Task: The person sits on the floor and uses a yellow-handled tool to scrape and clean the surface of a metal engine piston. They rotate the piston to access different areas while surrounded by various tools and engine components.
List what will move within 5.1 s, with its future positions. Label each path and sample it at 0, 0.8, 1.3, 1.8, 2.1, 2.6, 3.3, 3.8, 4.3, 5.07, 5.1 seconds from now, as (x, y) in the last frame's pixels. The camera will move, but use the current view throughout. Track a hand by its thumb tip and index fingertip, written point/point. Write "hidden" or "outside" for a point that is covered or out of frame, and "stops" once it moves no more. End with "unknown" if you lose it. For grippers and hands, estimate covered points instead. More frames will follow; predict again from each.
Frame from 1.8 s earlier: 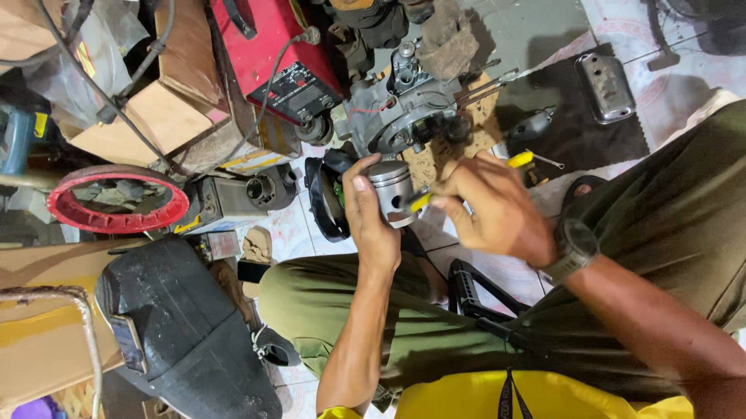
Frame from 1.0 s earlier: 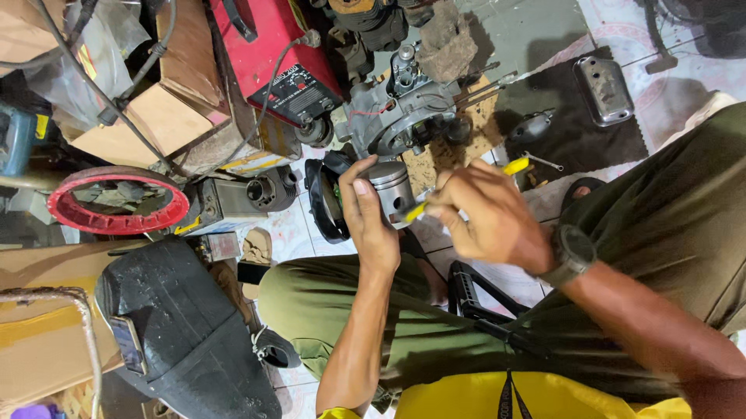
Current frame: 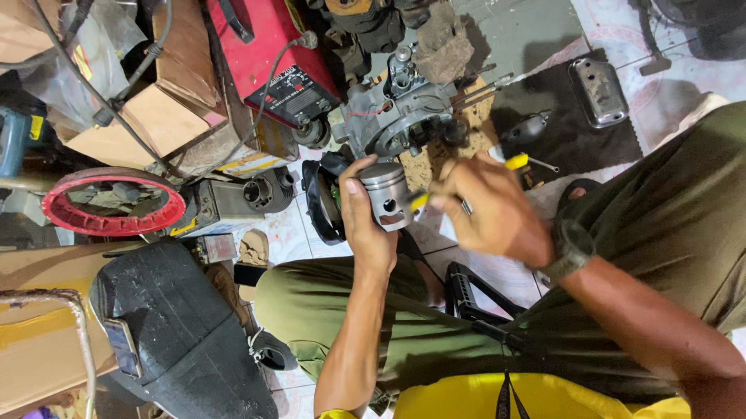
silver metal engine piston: (386, 196) (385, 195) (381, 192) (379, 192) (378, 191) (385, 188) (378, 185) (382, 184) (382, 184) (374, 185) (374, 186)
yellow-handled brush: (469, 182) (467, 184) (467, 184) (462, 189) (464, 184) (458, 193) (468, 179) (461, 193) (458, 195) (468, 181) (472, 174)
left hand: (344, 184)/(367, 160) (343, 182)/(371, 156) (339, 180)/(366, 154) (337, 182)/(363, 156) (335, 180)/(360, 153) (346, 184)/(359, 153) (343, 188)/(344, 160) (349, 188)/(346, 162) (351, 188)/(350, 162) (341, 185)/(348, 142) (340, 184)/(347, 141)
right hand: (432, 200)/(448, 199) (430, 203)/(449, 202) (429, 202)/(448, 201) (423, 210)/(440, 210) (428, 200)/(445, 200) (422, 215)/(438, 213) (429, 198)/(448, 199) (420, 214)/(438, 218) (419, 215)/(433, 217) (430, 198)/(439, 193) (435, 191)/(446, 185)

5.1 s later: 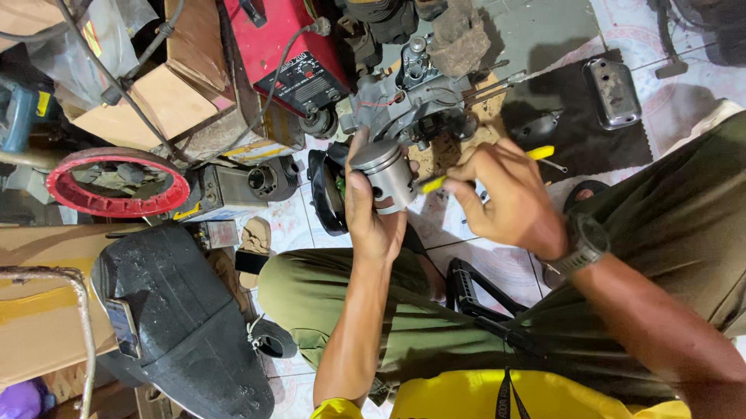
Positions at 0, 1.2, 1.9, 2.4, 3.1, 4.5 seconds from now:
silver metal engine piston: (385, 177) (388, 178) (392, 177) (389, 177) (402, 174) (404, 182)
yellow-handled brush: (486, 169) (480, 180) (470, 191) (469, 191) (479, 182) (470, 203)
left hand: (350, 174)/(359, 130) (348, 178)/(372, 135) (352, 173)/(380, 134) (350, 172)/(379, 132) (380, 170)/(391, 133) (382, 169)/(393, 140)
right hand: (447, 185)/(458, 179) (441, 196)/(462, 196) (432, 211)/(447, 212) (431, 214)/(448, 213) (442, 199)/(445, 199) (433, 204)/(442, 211)

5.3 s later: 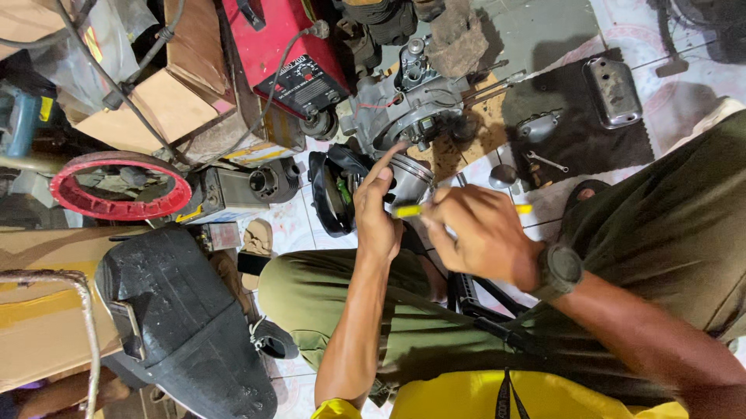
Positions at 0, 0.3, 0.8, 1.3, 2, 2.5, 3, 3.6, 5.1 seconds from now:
yellow-handled brush: (462, 211) (465, 206) (478, 186) (493, 159) (476, 178) (471, 184) (475, 194) (466, 210) (472, 202)
left hand: (386, 171)/(396, 141) (385, 171)/(397, 143) (376, 170)/(402, 142) (383, 169)/(406, 148) (378, 169)/(403, 153) (381, 169)/(407, 155) (376, 169)/(403, 153) (370, 174)/(396, 150) (369, 176)/(397, 149)
right hand: (426, 216)/(434, 221) (430, 208)/(438, 215) (446, 189)/(449, 186) (454, 181)/(458, 184) (441, 202)/(449, 207) (433, 205)/(447, 214) (440, 207)/(449, 212) (432, 211)/(441, 219) (434, 199)/(444, 209)

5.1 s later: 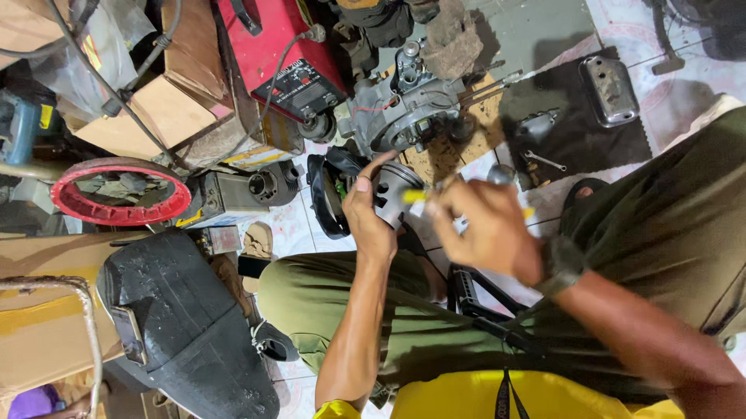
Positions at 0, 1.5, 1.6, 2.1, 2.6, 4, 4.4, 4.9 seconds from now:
silver metal engine piston: (396, 191) (404, 196) (404, 196) (406, 197) (403, 193) (384, 182) stops
yellow-handled brush: (466, 205) (482, 173) (467, 187) (482, 175) (482, 178) (429, 215) stops
left hand: (364, 180)/(391, 152) (372, 170)/(401, 160) (380, 168)/(407, 164) (375, 171)/(402, 161) (374, 168)/(400, 157) (356, 182)/(360, 158) (355, 185)/(359, 162) (347, 188)/(350, 165)
right hand: (428, 202)/(439, 211) (451, 198)/(455, 202) (438, 212)/(438, 219) (446, 199)/(450, 206) (446, 199)/(456, 204) (429, 217)/(440, 225) stops

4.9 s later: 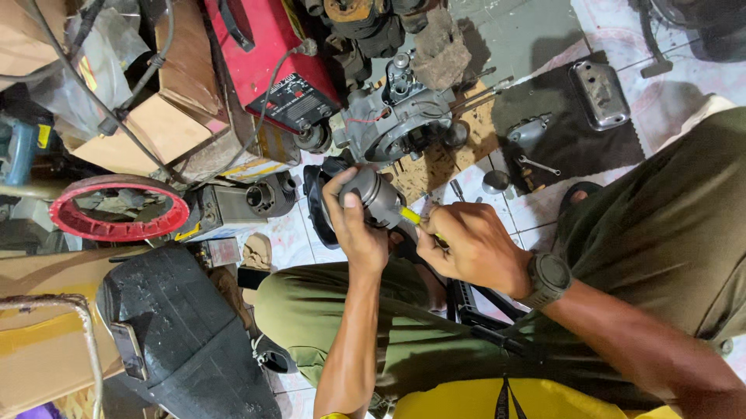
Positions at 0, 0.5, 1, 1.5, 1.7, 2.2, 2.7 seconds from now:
left hand: (341, 201)/(344, 178) (354, 199)/(358, 175) (353, 204)/(358, 179) (342, 204)/(348, 179) (351, 204)/(357, 180) (354, 206)/(360, 181) (338, 205)/(342, 178)

